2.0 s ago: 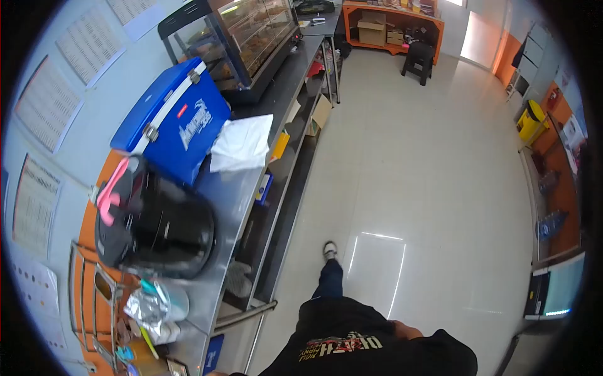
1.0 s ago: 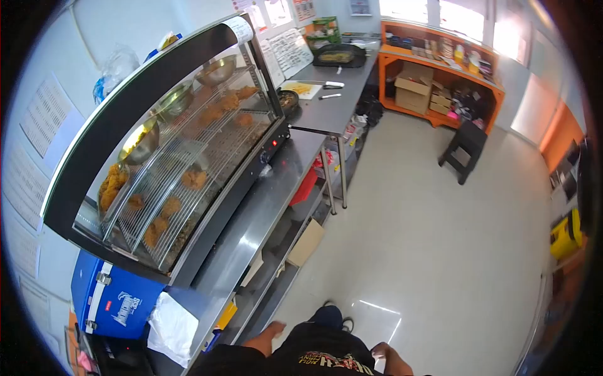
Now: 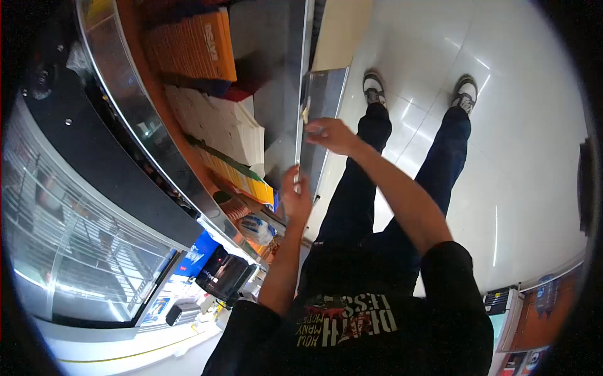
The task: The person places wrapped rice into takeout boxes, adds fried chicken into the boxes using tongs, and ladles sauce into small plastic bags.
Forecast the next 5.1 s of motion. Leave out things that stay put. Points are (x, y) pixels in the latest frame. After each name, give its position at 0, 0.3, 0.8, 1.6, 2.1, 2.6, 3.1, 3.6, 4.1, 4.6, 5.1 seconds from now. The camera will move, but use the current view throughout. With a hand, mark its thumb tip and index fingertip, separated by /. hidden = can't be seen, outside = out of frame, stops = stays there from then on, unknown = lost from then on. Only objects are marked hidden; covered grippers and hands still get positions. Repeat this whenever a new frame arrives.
red and white takeout box: (240, 136) (245, 130) (255, 124) hidden hidden hidden hidden hidden hidden hidden hidden
left hand: (305, 179)/(298, 167) (263, 156)/(260, 149) (248, 143)/(251, 137) unknown
right hand: (309, 140)/(310, 127) (258, 133)/(261, 131) (272, 134)/(270, 134) unknown

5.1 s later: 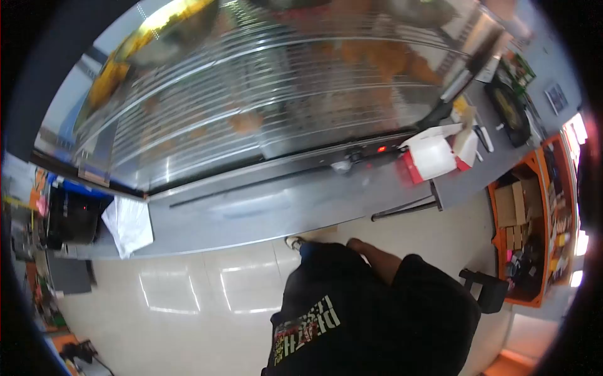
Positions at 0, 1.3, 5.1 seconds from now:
blue cooler lid: hidden (60, 144) (64, 112)
left hand: (273, 294)/(271, 290) (59, 188)/(52, 177) (29, 115)/(34, 104)
right hand: (344, 253)/(345, 252) (146, 258)/(149, 251) (46, 150)/(52, 140)

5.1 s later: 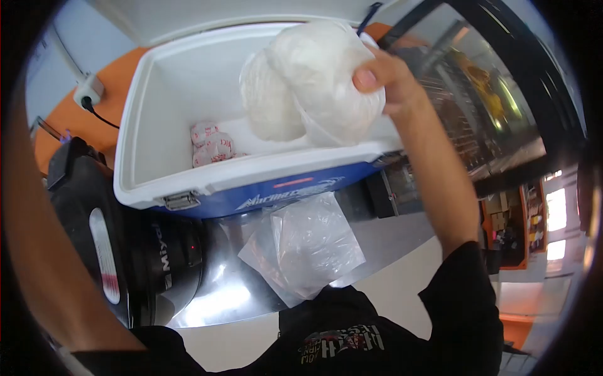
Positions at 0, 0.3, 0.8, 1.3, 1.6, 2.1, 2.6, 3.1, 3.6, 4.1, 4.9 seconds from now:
red and white takeout box: (484, 171) (484, 171) (484, 171) (484, 171) (484, 171) (484, 171) (484, 171) (484, 167) (488, 178) (494, 174) (495, 175)
blue cooler lid: (226, 11) (277, 11) (406, 161) (406, 161) (406, 161) hidden hidden hidden hidden hidden hidden
wrapped rice ball: (271, 96) (392, 238) (440, 292) (449, 273) (470, 261) (490, 236) (496, 193) (480, 173) (484, 181) (489, 179) (489, 180)
wrapped rice ball: (330, 83) (442, 237) (456, 296) (468, 283) (485, 280) (508, 247) (510, 214) (498, 159) (497, 174) stops
right hand: (357, 77)/(290, 51) (467, 229)/(425, 208) (461, 298)/(455, 283) (472, 283)/(470, 275) (487, 278)/(484, 273) (510, 248)/(506, 243) (510, 216)/(508, 211) (499, 164)/(497, 159) (497, 173)/(493, 170) (498, 179)/(496, 170) (497, 180)/(495, 169)

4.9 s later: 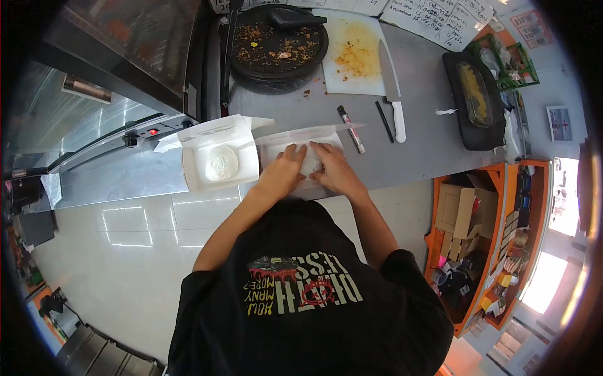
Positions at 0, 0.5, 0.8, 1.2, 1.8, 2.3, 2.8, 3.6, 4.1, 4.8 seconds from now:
red and white takeout box: (219, 157) (219, 157) (219, 157) (219, 157) (214, 150) (212, 150) (213, 154) (222, 162) (202, 167) (202, 167)
wrapped rice ball: (220, 163) (220, 163) (220, 163) (220, 163) (219, 158) (221, 160) (219, 162) (225, 168) (207, 173) (207, 173)
wrapped rice ball: (309, 161) (302, 166) (301, 165) (294, 162) (290, 160) (289, 159) (282, 158) (292, 157) stops
black tongs: (227, 58) (227, 58) (227, 58) (227, 58) (227, 58) (227, 58) (227, 58) (227, 58) (227, 58) (218, 107)
left hand: (301, 179)/(303, 147) (297, 186)/(296, 149) (292, 183)/(294, 149) (283, 172)/(276, 149) (229, 160)/(205, 147) (229, 175)/(204, 149) (219, 183)/(210, 150) (222, 188)/(216, 152) (157, 177)/(155, 170) (82, 167)/(69, 158)
right hand: (315, 176)/(313, 143) (310, 180)/(303, 146) (307, 179)/(302, 147) (304, 181)/(305, 142) (293, 180)/(295, 143) (291, 179)/(296, 146) (283, 177)/(288, 142) (304, 176)/(303, 142) (240, 68)/(256, 54) (206, 51)/(213, 59)

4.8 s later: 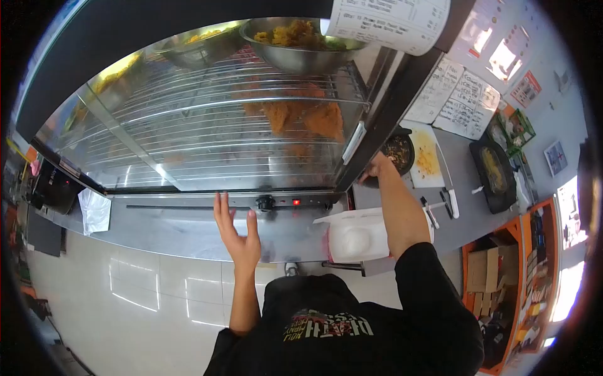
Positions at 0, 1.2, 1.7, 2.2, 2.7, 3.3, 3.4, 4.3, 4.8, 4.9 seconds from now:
black tongs: (351, 193) (365, 279) (269, 193) (247, 160) (239, 130) (248, 146) (255, 147) (217, 135) (253, 175) (272, 196)
sliding glass door with handle: (254, 127) (189, 137) (160, 145) (134, 139) (125, 146) (122, 155) (122, 154) (130, 155) (132, 160) (132, 160)
fried chicken piece: (251, 102) (251, 102) (251, 102) (251, 102) (251, 102) (251, 102) (251, 102) (212, 104) (220, 136) (229, 146)
left hand: (249, 212)/(228, 194) (233, 175)/(200, 158) (209, 163)/(174, 136) (182, 162)/(145, 140) (180, 162)/(142, 142) (168, 162)/(132, 144) (168, 162)/(132, 144) (168, 164)/(130, 144) (169, 166)/(129, 145) (173, 166)/(132, 144)
right hand: (352, 145)/(349, 153) (360, 329)/(385, 294) (278, 261)/(309, 223) (251, 218)/(289, 185) (267, 169)/(274, 135) (283, 198)/(279, 161) (285, 194)/(284, 155) (234, 174)/(241, 144) (289, 251)/(295, 208) (316, 283)/(324, 238)

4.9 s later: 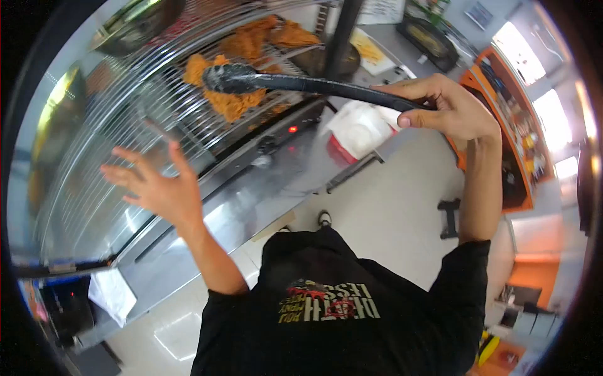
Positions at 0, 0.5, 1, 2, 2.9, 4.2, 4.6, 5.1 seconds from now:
black tongs: (311, 86) (437, 150) (425, 135) (420, 131) (416, 139) (262, 85) (320, 54) (283, 34)
fried chicken piece: (224, 86) (393, 123) (382, 123) (376, 125) (368, 124) stops
fried chicken piece: (245, 44) (245, 44) (245, 44) (245, 44) (245, 44) (200, 67) (216, 57) (216, 57)
left hand: (175, 140)/(116, 144) (290, 139)/(283, 125) (374, 141)/(360, 122) (370, 139)/(355, 124) (332, 167)/(329, 154) (266, 270)/(280, 238) (264, 271)/(277, 240) (260, 274)/(278, 241)
right hand: (400, 126)/(378, 90) (466, 186)/(463, 165) (448, 157)/(443, 141) (443, 153)/(435, 135) (456, 184)/(455, 141) (316, 121)/(311, 72) (376, 91)/(370, 46) (339, 49)/(323, 22)

